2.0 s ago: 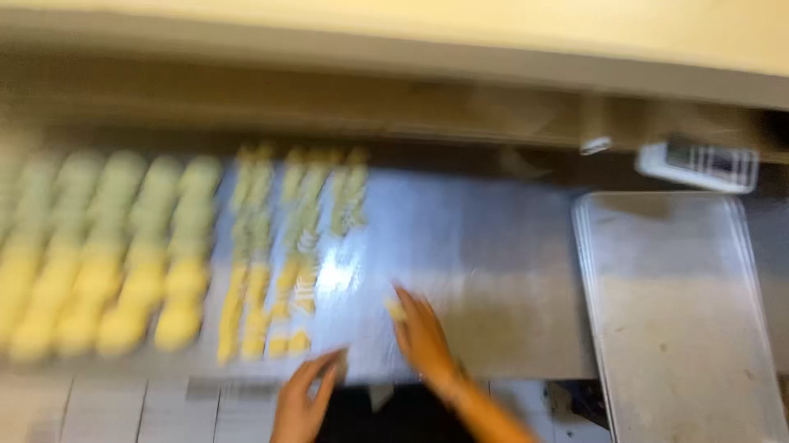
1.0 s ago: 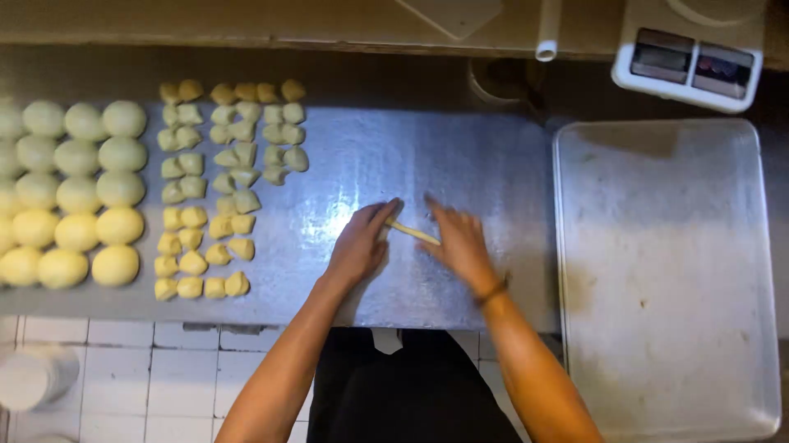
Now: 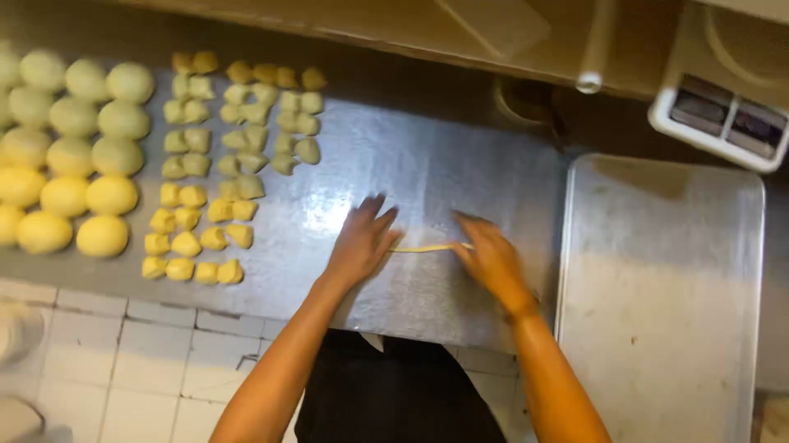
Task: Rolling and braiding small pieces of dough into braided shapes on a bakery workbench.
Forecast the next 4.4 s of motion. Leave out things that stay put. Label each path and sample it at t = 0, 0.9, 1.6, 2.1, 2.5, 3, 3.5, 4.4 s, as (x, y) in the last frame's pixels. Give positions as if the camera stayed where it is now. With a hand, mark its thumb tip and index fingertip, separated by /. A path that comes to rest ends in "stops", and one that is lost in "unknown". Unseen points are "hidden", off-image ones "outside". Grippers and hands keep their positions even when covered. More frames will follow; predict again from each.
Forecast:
yellow dough piece 1: (424, 249) (311, 259) stops
yellow dough piece 2: hidden hidden (446, 243) (429, 245) (434, 277) (436, 250) (365, 247) (363, 262)
yellow dough piece 3: (282, 164) (282, 164) (282, 164) (282, 164) (282, 164) (282, 164) (282, 164) (350, 191)
left hand: (393, 242)/(396, 211) (246, 330)/(226, 309) (324, 301)/(306, 274) (410, 263)/(425, 222) (422, 263)/(413, 238) (432, 238)/(426, 213) (378, 312)/(370, 284) (350, 334)/(344, 313)
right hand: (456, 247)/(456, 220) (269, 236)/(266, 214) (429, 228)/(452, 230) (437, 231)/(444, 194) (452, 264)/(454, 242) (441, 238)/(443, 210) (369, 216)/(364, 211) (353, 197)/(347, 157)

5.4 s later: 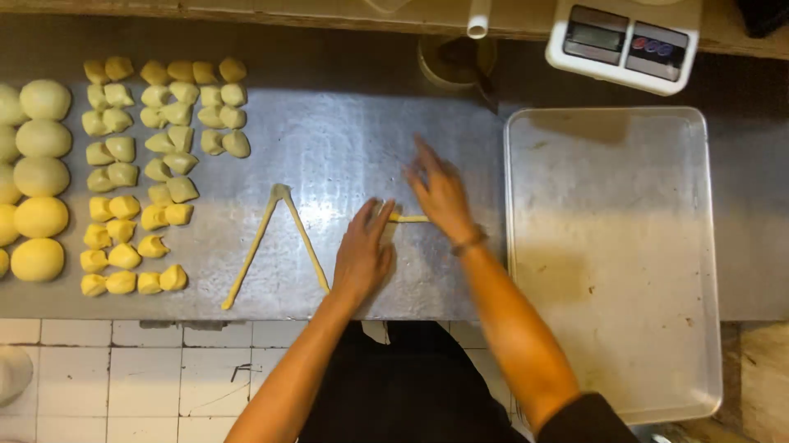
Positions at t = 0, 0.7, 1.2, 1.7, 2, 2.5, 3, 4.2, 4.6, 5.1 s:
yellow dough piece 3: (408, 219) (407, 275) (389, 228) (284, 250) stops
yellow dough piece 4: (237, 144) (237, 144) (237, 144) (237, 144) (237, 144) (397, 237) (393, 263) (398, 236) (385, 226) (341, 172)
left hand: (385, 249)/(391, 204) (401, 295)/(399, 258) (345, 248)/(341, 212) (286, 308)/(272, 285) (274, 314)/(250, 293) (262, 295)/(230, 275) (326, 280)/(315, 256) (395, 233)/(396, 196) (341, 235)/(344, 195) (312, 236)/(310, 208)
right hand: (406, 184)/(413, 148) (401, 293)/(406, 254) (426, 215)/(424, 215) (276, 213)/(259, 200) (245, 153)/(246, 131) (384, 246)/(391, 241) (350, 277)/(368, 231) (394, 230)/(400, 196) (425, 204)/(419, 199) (362, 129)/(347, 120)

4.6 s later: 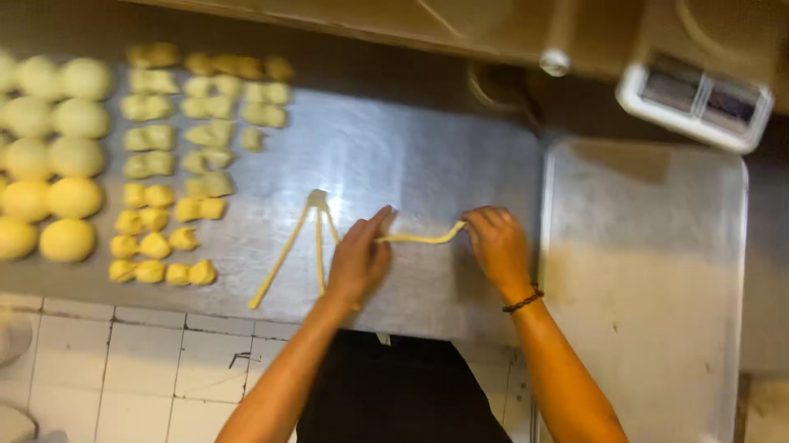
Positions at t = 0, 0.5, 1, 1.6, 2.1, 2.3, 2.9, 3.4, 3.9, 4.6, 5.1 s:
yellow dough piece 4: (423, 239) (383, 179) stops
yellow dough piece 5: (251, 139) (251, 139) (255, 147) (471, 241) (463, 236) (464, 237) (454, 286) (458, 239) (434, 185) stops
yellow dough piece 6: (274, 116) (274, 116) (274, 116) (274, 116) (274, 116) (274, 116) (274, 116) (274, 116) (274, 116) (283, 116) (470, 314)
left hand: (381, 245)/(390, 206) (352, 242)/(354, 215) (307, 265)/(298, 234) (368, 270)/(359, 242) (438, 266)/(452, 231) (441, 236)/(457, 215) (446, 305)/(451, 265) (412, 249)/(425, 224) (452, 250)/(453, 231) (375, 282)/(370, 252) (395, 283)/(396, 256)
right hand: (468, 222)/(462, 216) (412, 139)/(398, 129) (256, 160)/(254, 126) (454, 213)/(485, 185) (467, 192)/(490, 161) (482, 249)/(481, 219) (446, 304)/(458, 266) (505, 243)/(504, 238) (424, 134)/(412, 123) (284, 131)/(267, 90) (454, 345)/(472, 306)

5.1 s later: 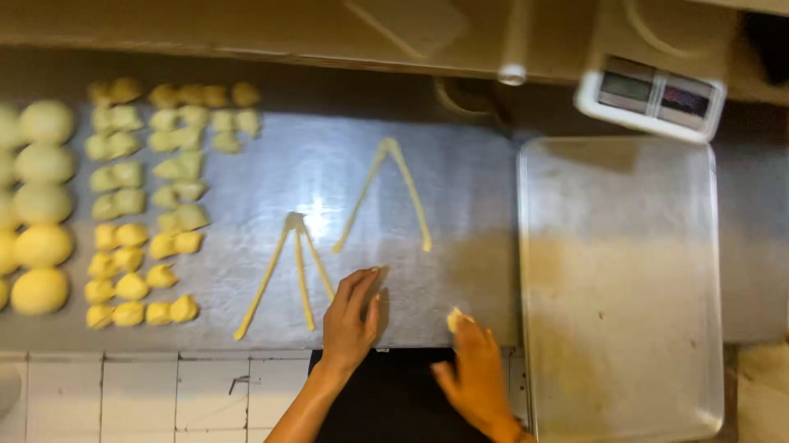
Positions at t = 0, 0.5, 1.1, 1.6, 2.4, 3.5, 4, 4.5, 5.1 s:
yellow dough piece 1: (265, 278) (265, 278) (265, 278) (265, 278) (265, 278) (265, 278) (279, 247) (277, 237) (285, 235)
yellow dough piece 6: (457, 320) (448, 309) (437, 295) (425, 292) (422, 268) (393, 199) stops
left hand: (378, 298)/(377, 271) (396, 290)/(400, 274) (403, 312)/(404, 295) (430, 285)/(411, 243) (397, 300)/(393, 258) (265, 342)/(251, 329) (208, 281)/(201, 273) (268, 288)/(262, 271) (238, 246)/(234, 233)
right hand: (444, 353)/(458, 312) (408, 306)/(426, 267) (471, 310)/(473, 293) (423, 293)/(441, 256) (454, 243)/(450, 242) (387, 273)/(393, 270) (305, 288)/(322, 268) (368, 245)/(371, 249) (323, 279)/(332, 259)

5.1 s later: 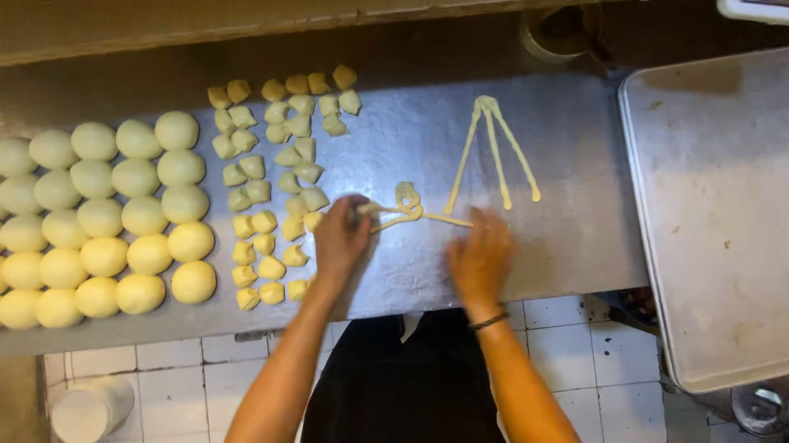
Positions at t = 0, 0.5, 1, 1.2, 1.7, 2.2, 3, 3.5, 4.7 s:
yellow dough piece 1: (407, 206) (413, 213) (413, 216) (412, 214) (413, 216) (412, 219) (410, 220) (412, 218) (638, 150)
left hand: (371, 220)/(367, 207) (371, 235)/(368, 229) (440, 273)/(441, 252) (392, 248)/(390, 242) (439, 269)/(440, 249) (407, 249)/(406, 248) (419, 259)/(417, 253) (420, 243)/(417, 257) (603, 164)/(606, 133)
right hand: (451, 241)/(461, 219) (403, 251)/(407, 238) (450, 223)/(454, 220) (416, 246)/(414, 241) (442, 240)/(439, 235) (434, 251)/(433, 242) (475, 261)/(461, 254) (523, 237)/(510, 230) (665, 159)/(669, 128)

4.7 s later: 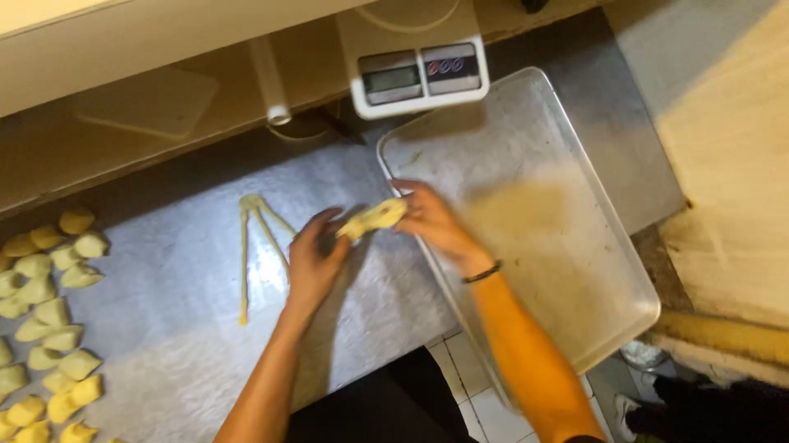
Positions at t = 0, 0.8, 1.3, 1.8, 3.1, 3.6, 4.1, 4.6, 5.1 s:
yellow dough piece 1: (372, 219) (437, 144) (423, 151) stops
yellow dough piece 4: (244, 260) (244, 260) (244, 260) (211, 230) (253, 220) (257, 224) (252, 225) (261, 228) (260, 229)
left hand: (346, 241)/(337, 211) (402, 169)/(398, 146) (260, 330)/(219, 318) (152, 257)/(129, 240) (226, 273)/(201, 252) (285, 268)/(272, 241) (218, 265)/(215, 252) (260, 283)/(250, 269) (272, 272)/(271, 262)
right hand: (393, 225)/(392, 192) (466, 137)/(462, 124) (345, 287)/(353, 263) (226, 284)/(241, 232) (277, 229)/(278, 225) (298, 223)/(302, 216) (264, 262)/(263, 249) (263, 278)/(247, 261) (273, 261)/(265, 256)

